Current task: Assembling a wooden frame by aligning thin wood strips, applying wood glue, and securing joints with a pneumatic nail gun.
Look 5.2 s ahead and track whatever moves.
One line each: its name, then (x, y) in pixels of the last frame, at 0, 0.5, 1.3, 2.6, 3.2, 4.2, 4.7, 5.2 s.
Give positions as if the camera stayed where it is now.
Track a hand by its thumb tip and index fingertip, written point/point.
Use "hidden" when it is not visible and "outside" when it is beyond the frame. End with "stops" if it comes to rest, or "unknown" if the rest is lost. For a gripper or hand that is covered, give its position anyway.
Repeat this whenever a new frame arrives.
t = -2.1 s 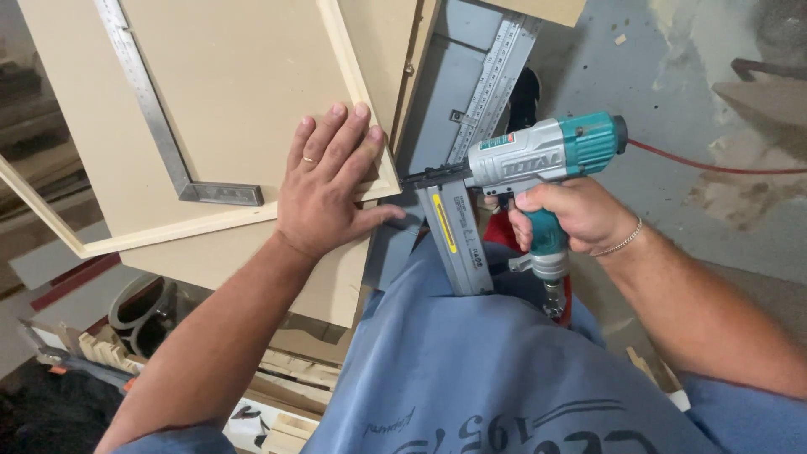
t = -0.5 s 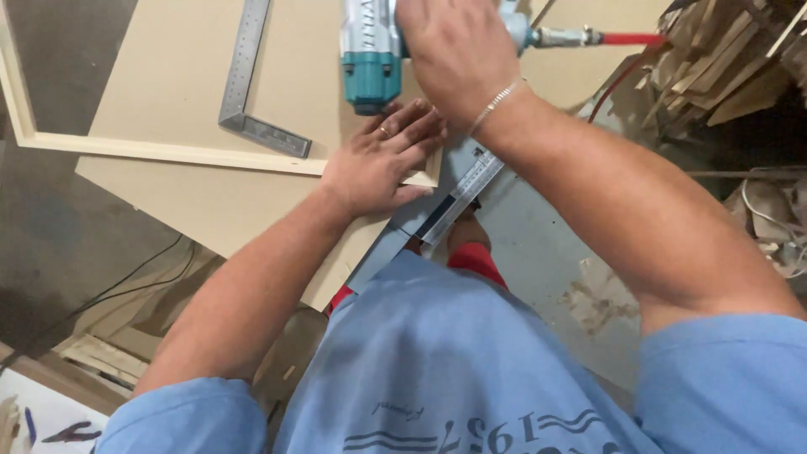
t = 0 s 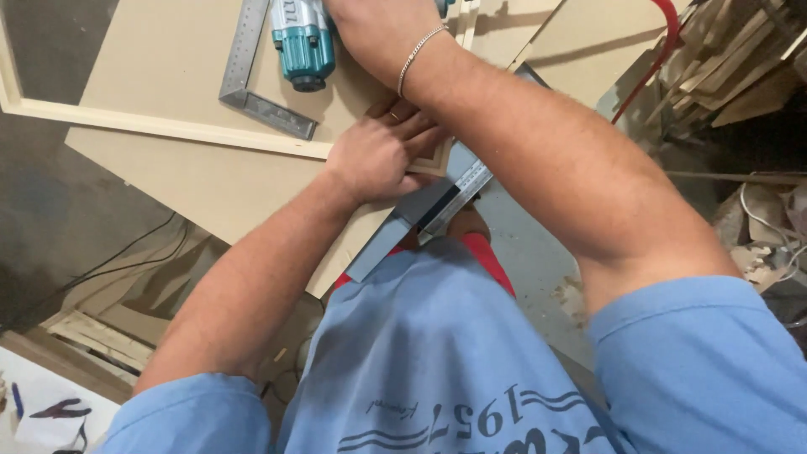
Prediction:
teal and silver pneumatic nail gun: hidden hidden (362, 33) (362, 33) (362, 33) (362, 33) (362, 33) outside
rectangular light wooden frame: (233, 66) (241, 70) (270, 92) (272, 88) (263, 68) (260, 58) (243, 41) (232, 4)
left hand: (434, 181)/(453, 127) (436, 185)/(452, 125) (437, 187)/(463, 122) (437, 186)/(466, 122) (437, 185)/(466, 122) (435, 177)/(467, 122) (433, 180)/(457, 130) (421, 171)/(428, 146)

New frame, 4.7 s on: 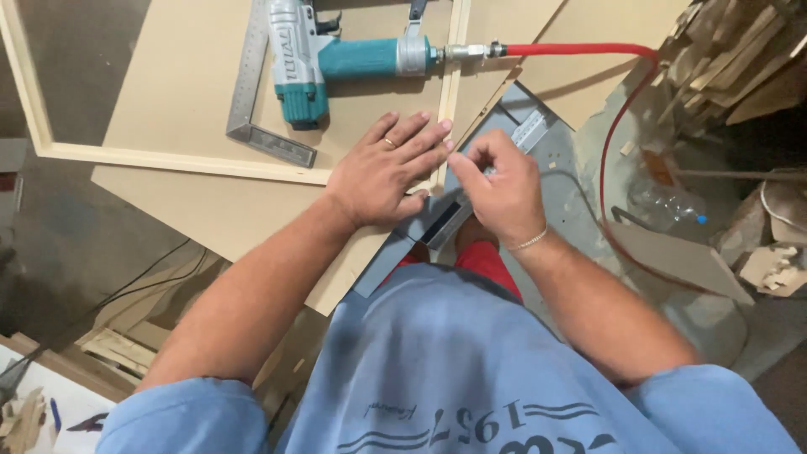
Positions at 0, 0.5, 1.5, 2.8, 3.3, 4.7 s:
teal and silver pneumatic nail gun: (322, 53) (318, 21) (540, 208) (531, 213) (532, 213) (525, 219)
rectangular light wooden frame: (240, 82) (229, 49) (327, 44) (334, 60) (335, 60) (350, 78)
left hand: (427, 199)/(448, 151) (415, 191)/(421, 167) (436, 196)/(451, 143) stops
right hand: (450, 156)/(464, 164) (355, 53)/(318, 15) (532, 226)/(531, 252) (519, 224)/(522, 254) (519, 226)/(521, 252) (513, 231)/(513, 262)

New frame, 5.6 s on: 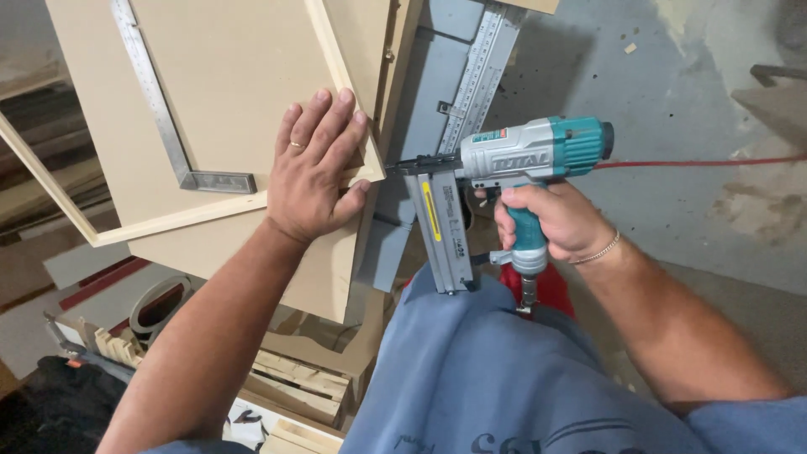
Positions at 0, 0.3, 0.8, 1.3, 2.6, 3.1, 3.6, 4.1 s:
teal and silver pneumatic nail gun: (514, 170) (514, 173) (506, 170) (507, 166) outside outside outside outside
rectangular light wooden frame: (195, 101) (199, 99) (200, 107) (203, 111) (81, 113) (123, 131) (157, 121) (180, 140)
left hand: (374, 184)/(367, 113) (375, 185)/(367, 114) (372, 186)/(366, 113) (378, 190)/(367, 114) (381, 197)/(356, 123) (382, 205)/(325, 116) (345, 180)/(291, 152) (354, 187)/(300, 159)
right hand: (500, 193)/(506, 230) (498, 193)/(506, 231) (498, 195)/(489, 211) (500, 191)/(499, 211) outside outside (416, 194)/(372, 171) (423, 137)/(412, 155)

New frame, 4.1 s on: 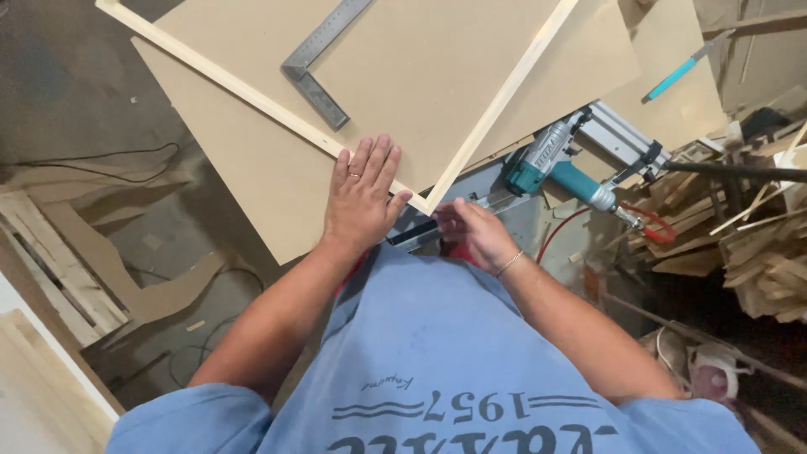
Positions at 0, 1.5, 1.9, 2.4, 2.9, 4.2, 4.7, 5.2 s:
rectangular light wooden frame: (347, 63) (347, 72) (329, 24) (324, 18) (341, 18) (346, 86) (348, 99) (345, 105)
left hand: (413, 195)/(398, 150) (413, 204)/(400, 160) (407, 205)/(392, 164) (374, 210)/(330, 172) (299, 186)/(284, 157) (436, 207)/(430, 199) (445, 210)/(445, 187) (444, 218)/(470, 169)
right hand: (458, 204)/(440, 206) (450, 188)/(450, 196) (472, 191)/(475, 198) (521, 10)/outside (515, 89)/(536, 83) (456, 179)/(459, 190) (450, 180)/(452, 192) (449, 181)/(452, 193)

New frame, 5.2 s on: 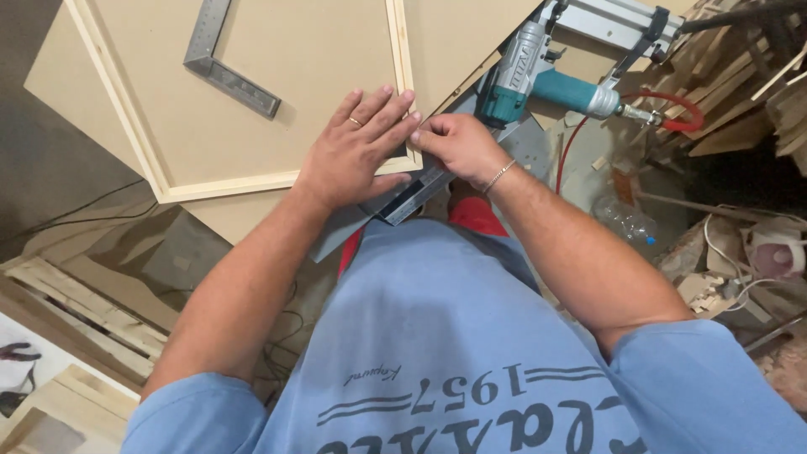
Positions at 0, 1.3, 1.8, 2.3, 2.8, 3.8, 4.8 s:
rectangular light wooden frame: (258, 86) (259, 87) (259, 87) (259, 86) (258, 84) outside (273, 16)
right hand: (410, 134)/(418, 146) (408, 134)/(416, 146) (410, 137)/(432, 156) (410, 141)/(426, 155) (407, 142)/(418, 152) (531, 12)/(533, 25) outside

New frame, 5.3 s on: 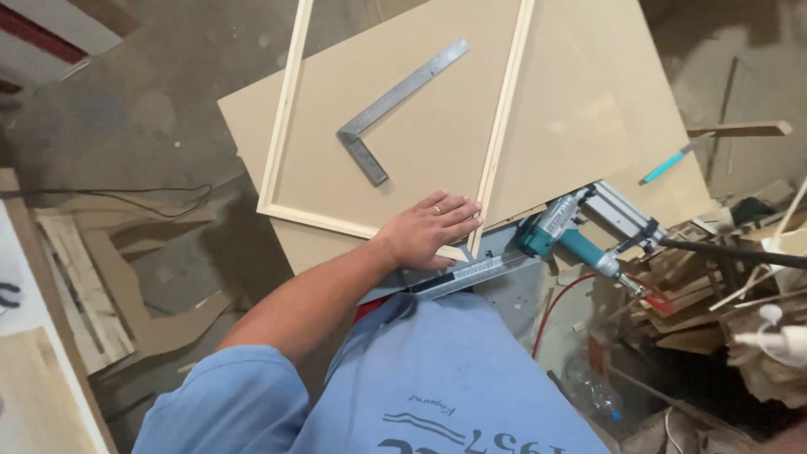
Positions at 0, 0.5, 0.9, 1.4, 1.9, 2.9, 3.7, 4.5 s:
rectangular light wooden frame: (397, 107) (384, 126) (384, 136) (382, 155) (377, 162) (383, 157) (386, 154) (388, 96)
white glue bottle with red label: (788, 343) (596, 272) (560, 233) (514, 238) (505, 239) (510, 239) (512, 250) (671, 113)
right hand: (787, 270)/(757, 247) (590, 299)/(608, 250) (543, 229)/(548, 230) (496, 243)/(523, 231) (487, 244)/(514, 229) (487, 245)/(515, 229) (491, 256)/(520, 239) (683, 128)/(691, 123)

